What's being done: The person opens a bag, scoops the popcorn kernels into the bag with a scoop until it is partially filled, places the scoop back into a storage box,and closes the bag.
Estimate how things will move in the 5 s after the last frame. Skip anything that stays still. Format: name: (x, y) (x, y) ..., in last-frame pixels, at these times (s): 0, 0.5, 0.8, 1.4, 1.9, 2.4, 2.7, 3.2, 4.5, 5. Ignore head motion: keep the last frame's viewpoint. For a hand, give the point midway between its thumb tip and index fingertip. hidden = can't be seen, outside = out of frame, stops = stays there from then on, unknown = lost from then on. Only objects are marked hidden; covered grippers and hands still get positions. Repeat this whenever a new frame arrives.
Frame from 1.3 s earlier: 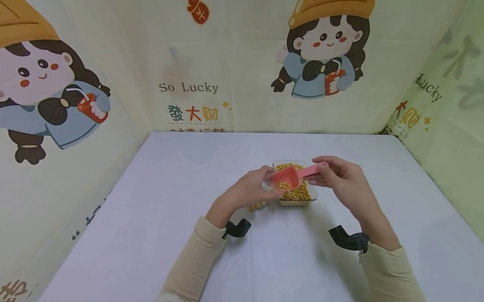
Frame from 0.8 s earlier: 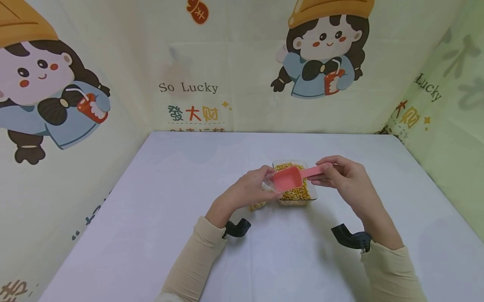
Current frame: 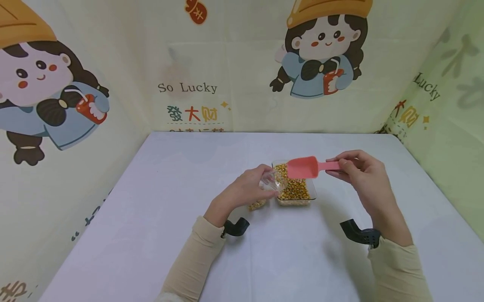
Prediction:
pink plastic scoop: (309, 167) (311, 170) (311, 171) (313, 169) (313, 167) (311, 167) (307, 171) (303, 173) (303, 178) (306, 183)
right hand: (338, 159) (336, 160) (333, 161) (333, 156) (327, 151) (322, 152) (318, 156) (319, 160) (325, 171) (327, 174)

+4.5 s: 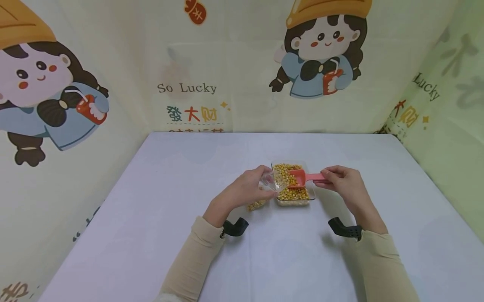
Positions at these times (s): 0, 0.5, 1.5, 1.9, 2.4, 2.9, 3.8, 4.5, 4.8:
right hand: (324, 171) (326, 174) (325, 174) (322, 174) (324, 175) (328, 175) (334, 166) (321, 167) (321, 166)

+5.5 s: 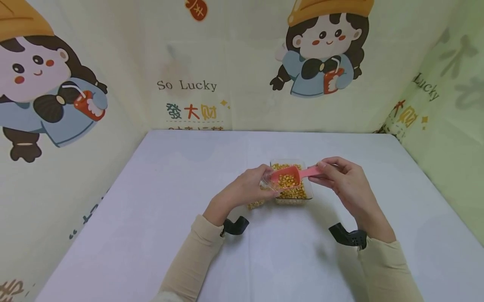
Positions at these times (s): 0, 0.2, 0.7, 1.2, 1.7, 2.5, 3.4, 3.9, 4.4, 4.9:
pink plastic scoop: (293, 176) (292, 175) (292, 176) (291, 178) (308, 167) (309, 176) (311, 178) (311, 180) (307, 183) (304, 185)
right hand: (319, 166) (320, 165) (320, 164) (317, 165) (340, 158) (335, 162) (326, 159) (321, 161) (318, 162) (321, 168)

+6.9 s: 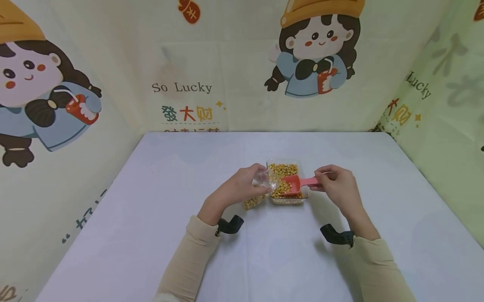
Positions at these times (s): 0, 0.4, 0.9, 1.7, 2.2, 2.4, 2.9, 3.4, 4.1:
pink plastic scoop: (296, 185) (294, 185) (293, 186) (293, 188) (295, 187) (296, 184) (300, 180) (303, 173) (294, 176)
right hand: (317, 173) (317, 175) (315, 176) (315, 178) (319, 177) (322, 176) (326, 173) (331, 167) (321, 168)

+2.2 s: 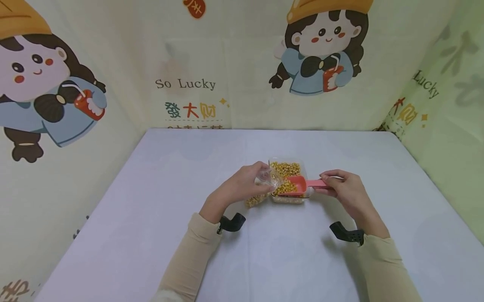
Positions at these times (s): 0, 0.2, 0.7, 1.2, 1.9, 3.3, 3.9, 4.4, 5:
pink plastic scoop: (299, 185) (300, 183) (305, 179) (308, 172) (298, 175) (289, 176) (303, 167) (303, 179) (308, 182)
left hand: (273, 181) (273, 181) (273, 181) (273, 181) (274, 182) (275, 183) (269, 177) (268, 173) (267, 168)
right hand: (324, 176) (327, 175) (331, 172) (337, 166) (327, 167) (319, 165) (337, 159) (331, 167) (332, 168)

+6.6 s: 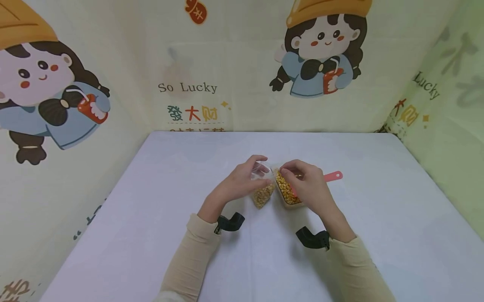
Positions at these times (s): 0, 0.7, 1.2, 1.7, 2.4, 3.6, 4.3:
right hand: (282, 171) (271, 178) (270, 186) (266, 188) (264, 188) (274, 180) (269, 183)

